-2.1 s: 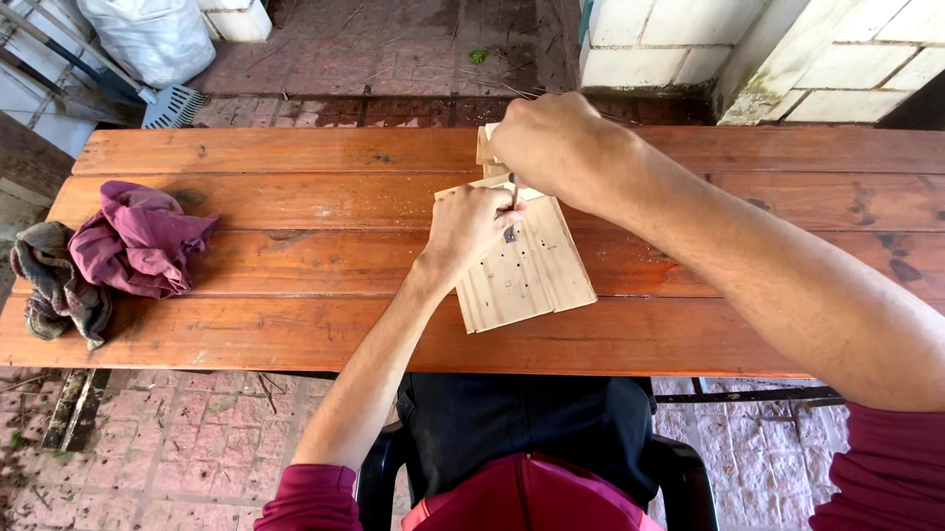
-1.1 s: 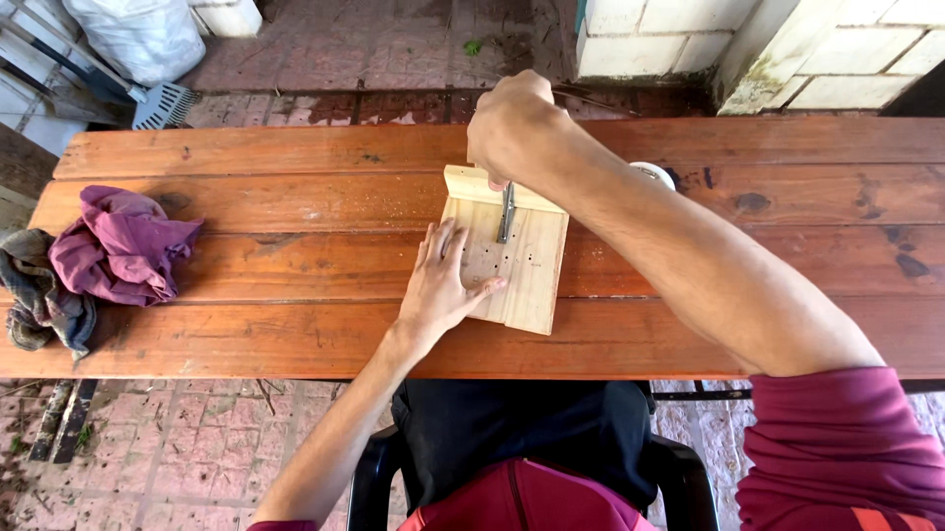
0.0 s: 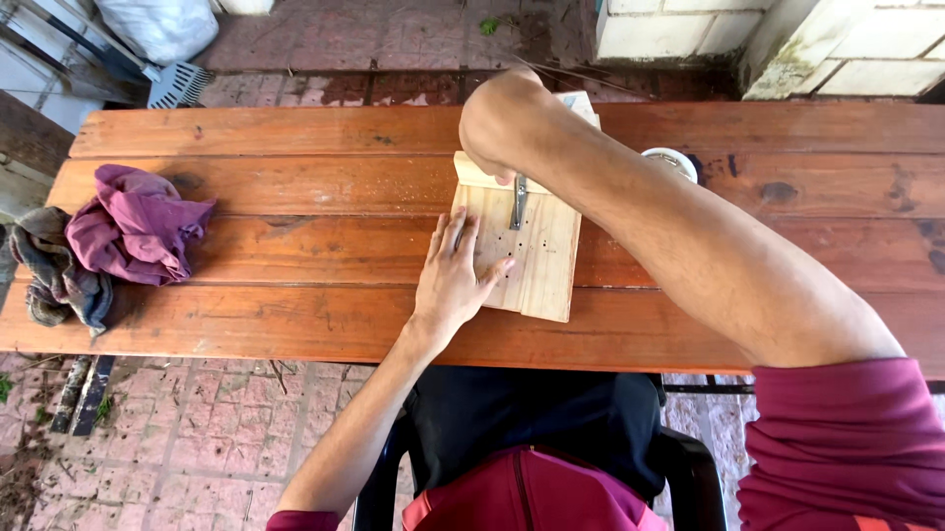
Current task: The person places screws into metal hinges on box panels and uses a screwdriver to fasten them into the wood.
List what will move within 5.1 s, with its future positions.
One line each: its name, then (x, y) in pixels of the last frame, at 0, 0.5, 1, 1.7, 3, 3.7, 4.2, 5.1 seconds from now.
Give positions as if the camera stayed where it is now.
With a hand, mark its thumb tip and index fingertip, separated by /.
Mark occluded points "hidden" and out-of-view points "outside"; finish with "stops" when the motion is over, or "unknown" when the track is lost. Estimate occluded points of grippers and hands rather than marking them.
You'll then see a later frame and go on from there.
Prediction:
wooden box base with attached side panel: (518, 246) (520, 235) (533, 240) (544, 229) (553, 218) (534, 224) (533, 229) (540, 231)
black and green screwdriver: (518, 190) (528, 179) (671, 216) (693, 221) (745, 161) (664, 183) (661, 191) (696, 235)
left hand: (511, 261)/(473, 214) (535, 287)/(482, 244) (532, 315)/(498, 298) (483, 262)/(463, 224) (498, 261)/(459, 223) (494, 260)/(458, 221) (483, 260)/(459, 228) (482, 261)/(460, 232)
right hand: (509, 190)/(494, 145) (547, 149)/(604, 166) (643, 233)/(650, 213) (645, 243)/(658, 226) (630, 251)/(643, 224) (636, 245)/(649, 223) (636, 242)/(647, 224) (654, 150)/(666, 149)

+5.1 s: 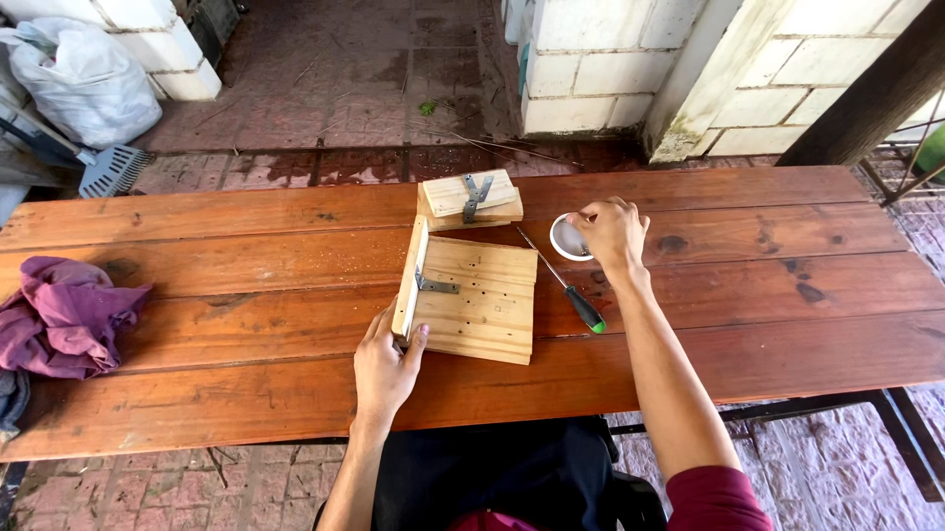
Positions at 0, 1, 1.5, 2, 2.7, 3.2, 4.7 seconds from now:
small wooden panel with metal hinge: (468, 192) (468, 192) (463, 182) (496, 178) (478, 255) (479, 224) (467, 233)
left hand: (423, 326)/(402, 300) (423, 326)/(405, 304) (422, 328)/(403, 304) (430, 338)/(387, 290) (457, 284)/(439, 260) (447, 225)/(430, 189) (431, 220)/(433, 221)
right hand: (569, 217)/(579, 216) (532, 216)/(533, 204) (487, 189)/(482, 180) (526, 201)/(523, 200) (514, 295)/(501, 300) (504, 236)/(525, 215) (498, 247)/(513, 225)

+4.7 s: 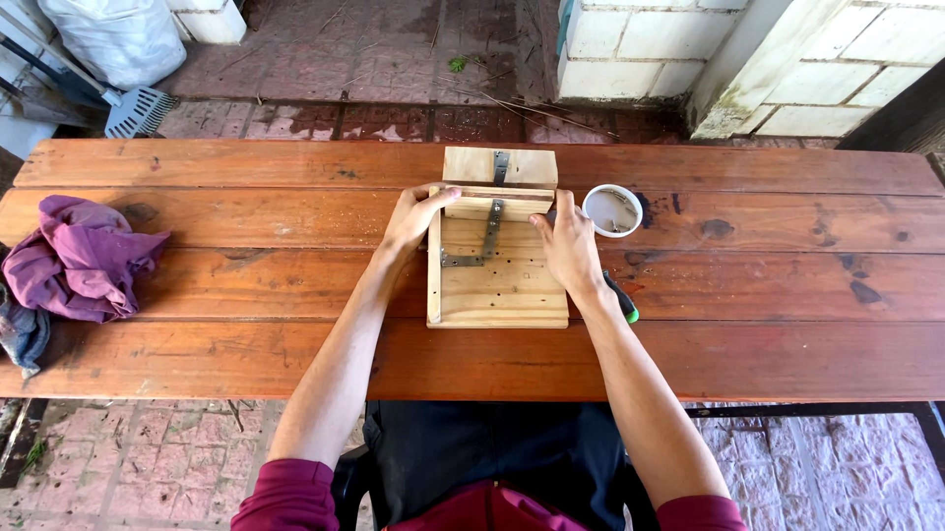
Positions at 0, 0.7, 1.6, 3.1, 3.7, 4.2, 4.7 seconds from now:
small metal screw: hidden hidden hidden hidden hidden (573, 184) (493, 247)
left hand: (460, 186)/(461, 188) (466, 205)/(468, 197) (467, 210)/(469, 199) (459, 217)/(463, 210) (462, 210)/(466, 207) (462, 213)/(463, 208) (467, 206)/(469, 202)
right hand: (528, 220)/(547, 197) (533, 232)/(546, 202) (536, 231)/(548, 201) (620, 193)/(622, 188) (610, 203)/(612, 196) (591, 190)/(586, 181) (500, 243)/(492, 241)

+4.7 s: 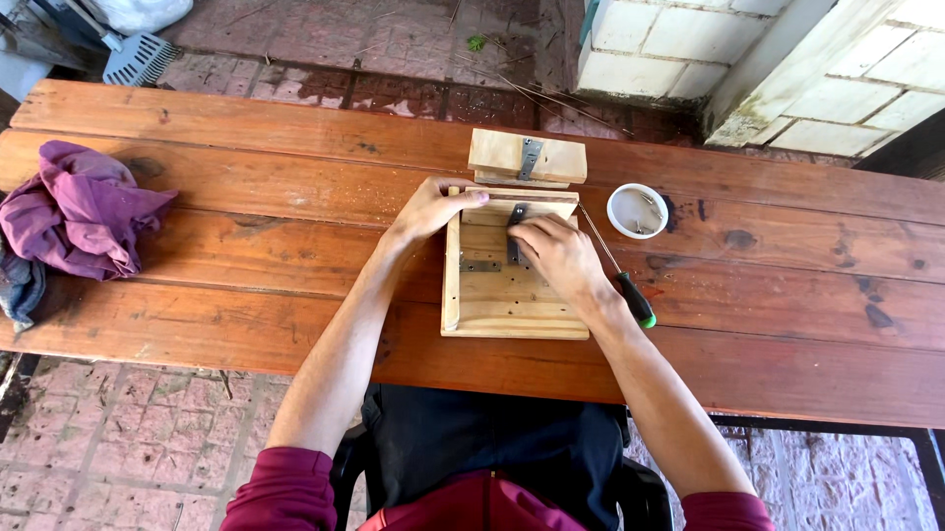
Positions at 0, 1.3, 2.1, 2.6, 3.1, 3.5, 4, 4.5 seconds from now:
right hand: (520, 238)/(513, 234) (516, 233)/(525, 233) (650, 209)/(651, 205) (643, 207)/(650, 205) (635, 205)/(639, 201) (634, 205)/(636, 199) (531, 249)/(525, 237) (522, 258)/(515, 250)

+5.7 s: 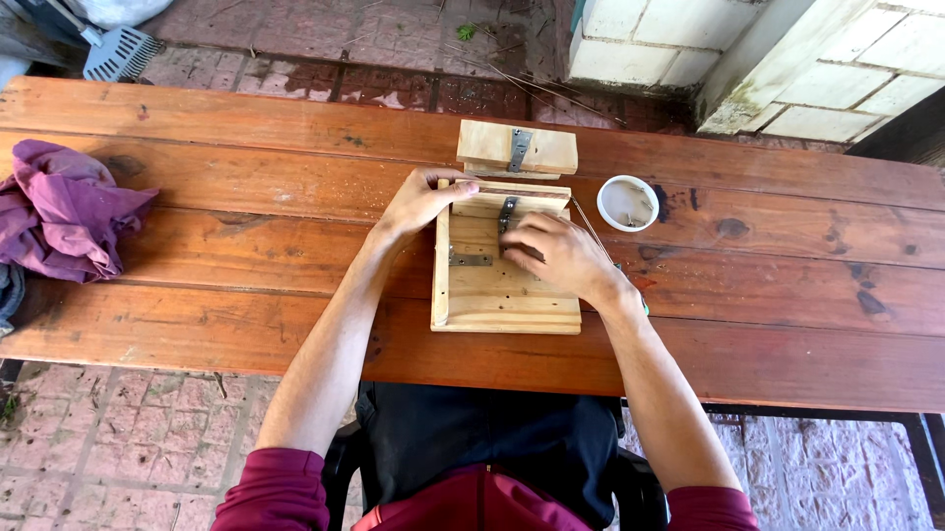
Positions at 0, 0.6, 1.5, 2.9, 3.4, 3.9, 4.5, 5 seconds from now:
black and green screwdriver: (607, 255) (600, 273) hidden hidden (623, 279) (664, 322) (711, 339) (603, 331)
left hand: (480, 186)/(484, 183) (479, 188)/(482, 182) (512, 238)/(518, 226) (526, 232)/(533, 230) (516, 230)/(520, 229) (516, 226)/(524, 231) (518, 223)/(526, 233) (508, 222)/(511, 243)
right hand: (506, 254)/(509, 246) (601, 288)/(634, 267) (517, 210)/(505, 157) (518, 182)/(597, 179) (483, 145)/(543, 155) (488, 174)/(551, 171) (560, 193)/(563, 183) (543, 173)/(537, 181)

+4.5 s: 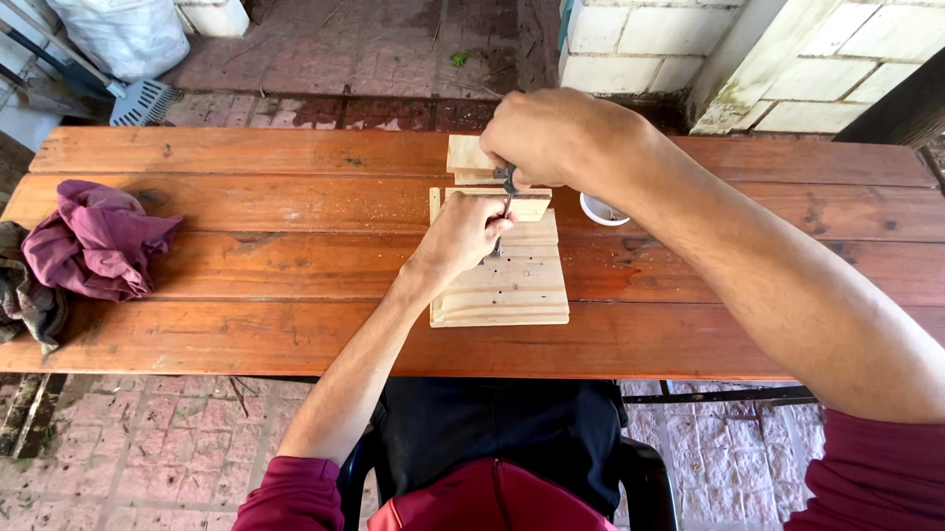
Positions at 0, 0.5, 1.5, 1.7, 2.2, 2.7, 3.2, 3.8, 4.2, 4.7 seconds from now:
black and green screwdriver: (511, 187) (490, 191) (499, 183) (492, 190) (501, 193) (498, 200) (501, 195) (497, 200) (499, 208) (511, 190)
left hand: (503, 218)/(511, 226) (493, 217)/(498, 237) (507, 210)/(508, 215) (506, 218)/(509, 218) (507, 211)/(506, 222) (505, 218)/(507, 219) (508, 216)/(508, 219) (504, 216)/(497, 229) (503, 220)/(503, 226) (515, 206)/(514, 202)
right hand: (532, 183)/(534, 174) (514, 165)/(511, 174) (526, 177)/(537, 158) (502, 184)/(506, 166) (496, 186)/(510, 173) (508, 186)/(516, 173) (487, 207)/(507, 160) (471, 164)/(487, 118) (485, 208)/(499, 155) (526, 177)/(532, 172)

